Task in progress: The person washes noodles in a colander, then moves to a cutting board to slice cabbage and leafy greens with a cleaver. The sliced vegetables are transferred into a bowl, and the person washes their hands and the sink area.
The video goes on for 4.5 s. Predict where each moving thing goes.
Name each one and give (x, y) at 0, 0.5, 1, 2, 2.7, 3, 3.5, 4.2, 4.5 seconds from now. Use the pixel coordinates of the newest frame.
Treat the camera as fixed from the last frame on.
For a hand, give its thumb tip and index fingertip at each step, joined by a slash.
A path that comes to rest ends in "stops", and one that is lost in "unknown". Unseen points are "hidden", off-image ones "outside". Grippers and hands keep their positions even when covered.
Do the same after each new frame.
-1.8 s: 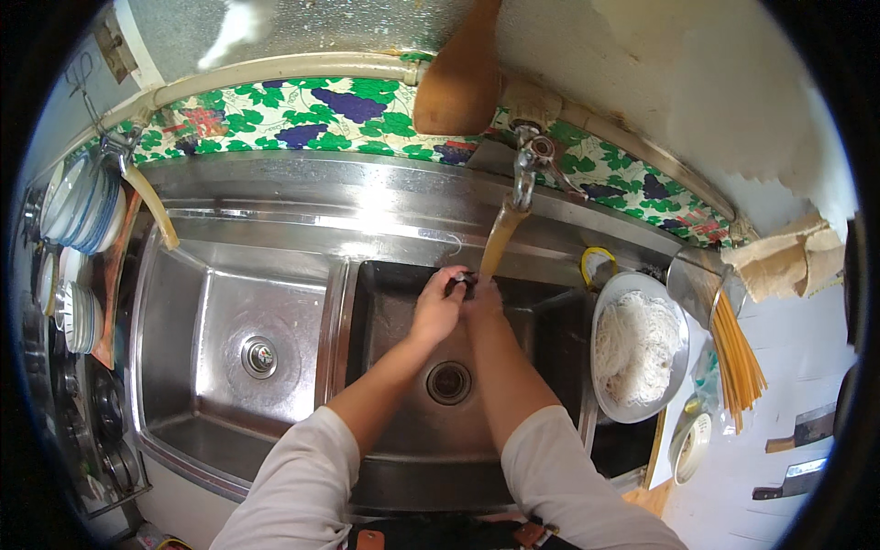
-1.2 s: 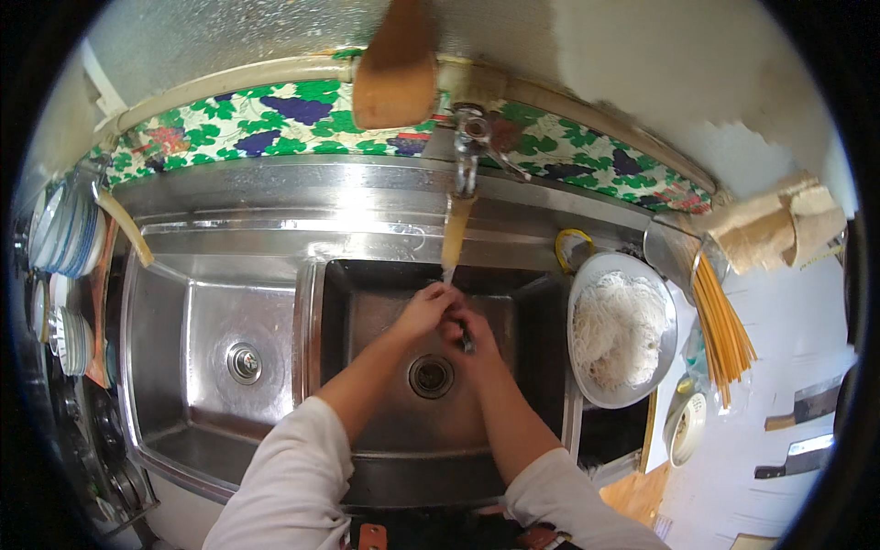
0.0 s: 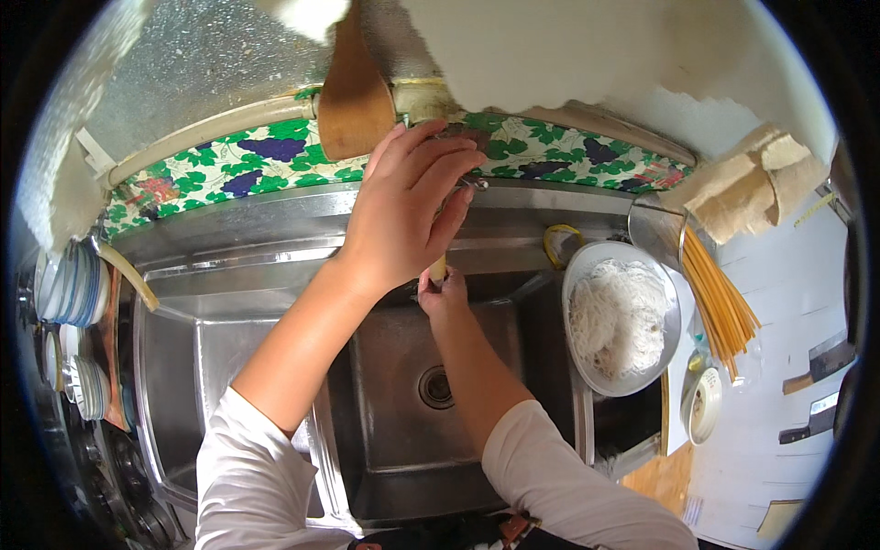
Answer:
cleaver with dark handle: (433, 285) (476, 407) (647, 492) hidden hidden hidden hidden hidden hidden
left hand: (453, 189)/(470, 158) (340, 232)/(347, 194) (400, 400)/(408, 394) (436, 504)/(438, 495) outside outside outside outside outside
right hand: (443, 263)/(441, 264) (501, 450)/(503, 438) (622, 530)/(624, 531) (615, 515)/(620, 507) (402, 536)/(397, 533) (300, 513)/(289, 506) (185, 462)/(178, 456) (98, 455)/(99, 449) (86, 437)/(84, 435)

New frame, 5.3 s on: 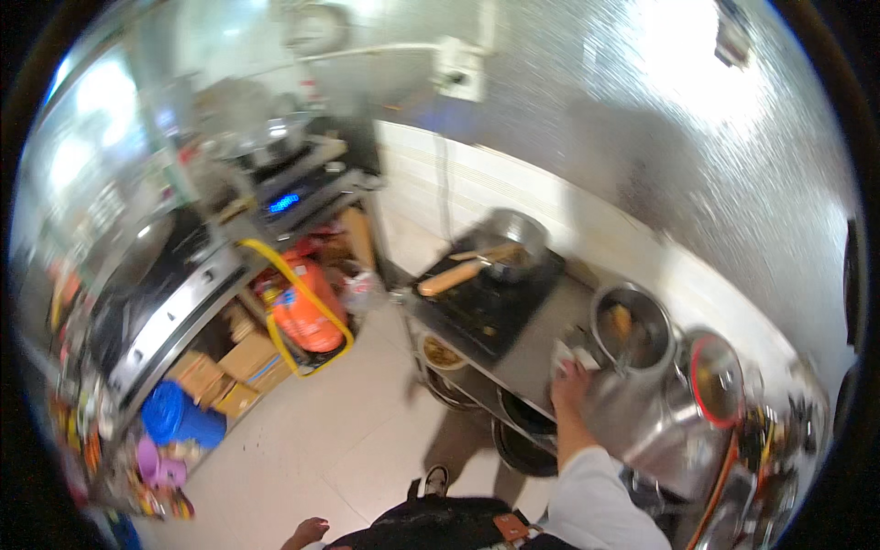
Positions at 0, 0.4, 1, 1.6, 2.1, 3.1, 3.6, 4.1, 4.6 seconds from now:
stained white rag: (571, 357) (568, 329) (511, 360) (632, 430) hidden hidden hidden hidden hidden
left hand: (329, 530)/(331, 525) (332, 491)/(339, 494) (348, 500)/(348, 503) (458, 441)/(452, 445) (734, 490)/(734, 489) unknown
right hand: (557, 372)/(563, 362) (559, 333)/(572, 321) (514, 367)/(508, 358) (623, 459)/(633, 443) outside outside (761, 527)/(768, 520) unknown

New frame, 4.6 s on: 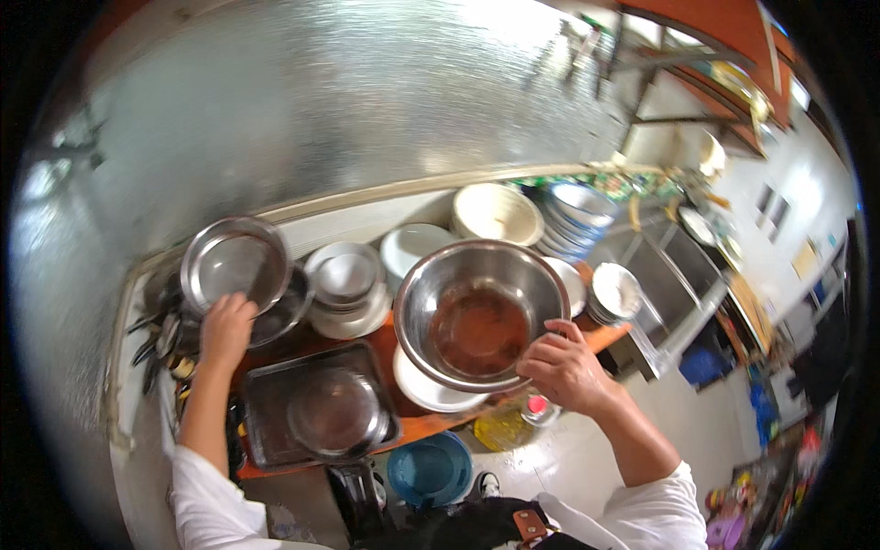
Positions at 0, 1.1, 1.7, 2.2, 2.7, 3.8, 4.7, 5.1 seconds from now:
smaller steel bowl: (236, 267) (265, 296) hidden hidden hidden hidden hidden hidden
wide steel mixing bowl: (481, 315) (693, 394) (714, 309) (739, 326) (744, 307) hidden hidden hidden
left hand: (249, 318)/(248, 315) (273, 321)/(275, 295) (667, 316)/(660, 327) (714, 329)/(711, 338) (727, 312)/(724, 315) (798, 382)/(798, 384) (806, 417)/(807, 427) (807, 426)/(808, 428)
right hand: (528, 378)/(520, 370) (669, 431)/(670, 422) (683, 328)/(684, 324) (744, 405)/(743, 406) (754, 423)/(752, 427) (802, 428)/(802, 428) (810, 450)/(810, 454) (809, 444)/(809, 445)

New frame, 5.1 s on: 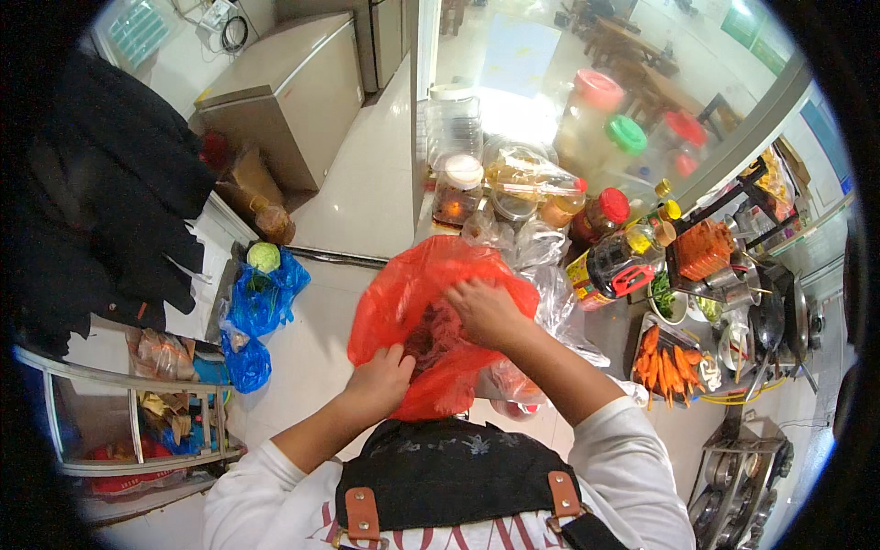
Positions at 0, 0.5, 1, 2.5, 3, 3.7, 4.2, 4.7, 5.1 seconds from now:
red plastic bag: (440, 324) (439, 322) (441, 317) (567, 477) outside outside outside outside outside
clear plastic bag: (437, 338) (445, 346) (446, 348) outside outside hidden outside outside outside
left hand: (410, 381)/(414, 366) (427, 373)/(426, 359) (415, 391)/(422, 375) outside unknown
right hand: (462, 313)/(455, 296) (466, 283)/(474, 270) (460, 334)/(452, 316) (534, 535)/(546, 517) outside outside outside outside outside

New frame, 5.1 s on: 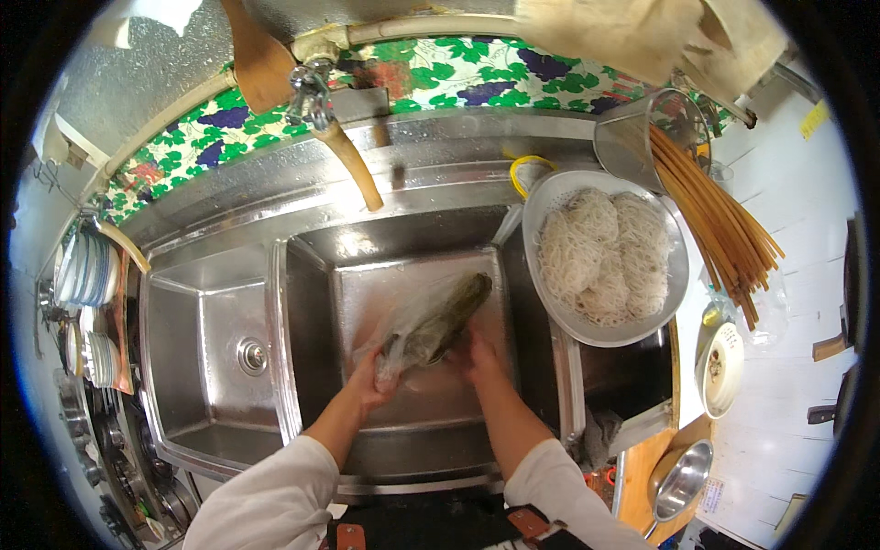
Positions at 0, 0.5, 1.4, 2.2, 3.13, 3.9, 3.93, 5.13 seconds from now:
clear plastic bag: (419, 327) (399, 303) (364, 224) (548, 481) hidden hidden hidden hidden
bunch of pickled greens: (440, 320) (418, 299) (395, 306) (395, 306) (390, 306) (408, 296) (410, 297) (410, 318)
left hand: (379, 343)/(399, 350) (383, 340)/(371, 327) (355, 303)/(287, 166) (454, 451)/(471, 425) (445, 268)/(431, 264) (403, 230)/(412, 228) (403, 228)/(412, 228) (392, 286)/(411, 297)
right hand: (469, 331)/(464, 334) (449, 301)/(447, 304) (371, 226)/(364, 205) (551, 496)/(565, 484) (575, 476)/(576, 473) (403, 187)/(404, 167) (407, 209)/(410, 189) (424, 293)/(452, 271)

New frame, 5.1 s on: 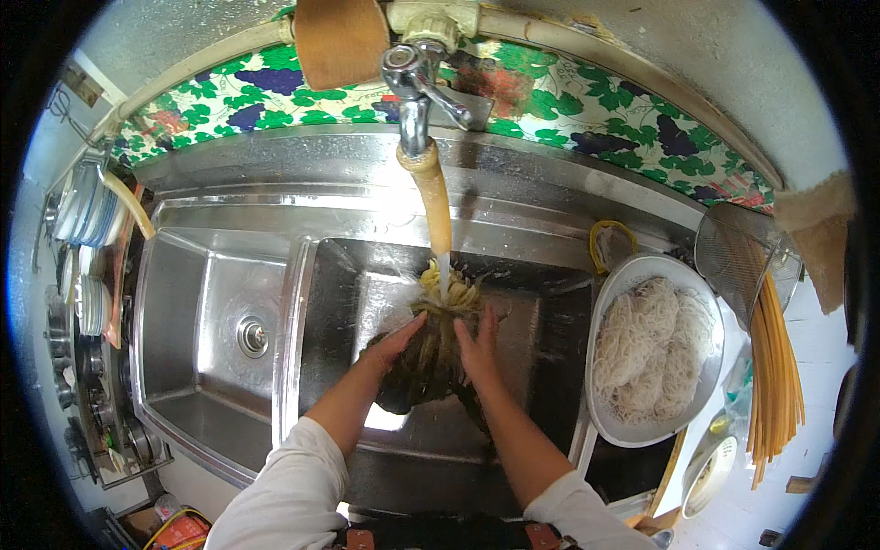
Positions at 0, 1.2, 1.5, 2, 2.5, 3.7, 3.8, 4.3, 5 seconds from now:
bunch of pickled greens: (433, 346) (439, 365) (438, 365) (426, 356) (439, 359) (448, 350) (452, 350) (442, 349) (450, 353)
left hand: (424, 311)/(440, 324) (437, 339)/(436, 317) (428, 336)/(428, 325) (448, 339)/(399, 326) (434, 324)/(427, 316) (460, 304)/(460, 300) (467, 302)/(467, 299) (433, 290)/(451, 292) (430, 315)/(462, 324)
right hand: (455, 326)/(489, 308) (449, 335)/(450, 321) (454, 337)/(452, 324) (454, 312)/(450, 322) (562, 388)/(562, 379) (467, 303)/(478, 293) (479, 298)/(485, 289) (434, 320)/(441, 297) (457, 336)/(470, 314)

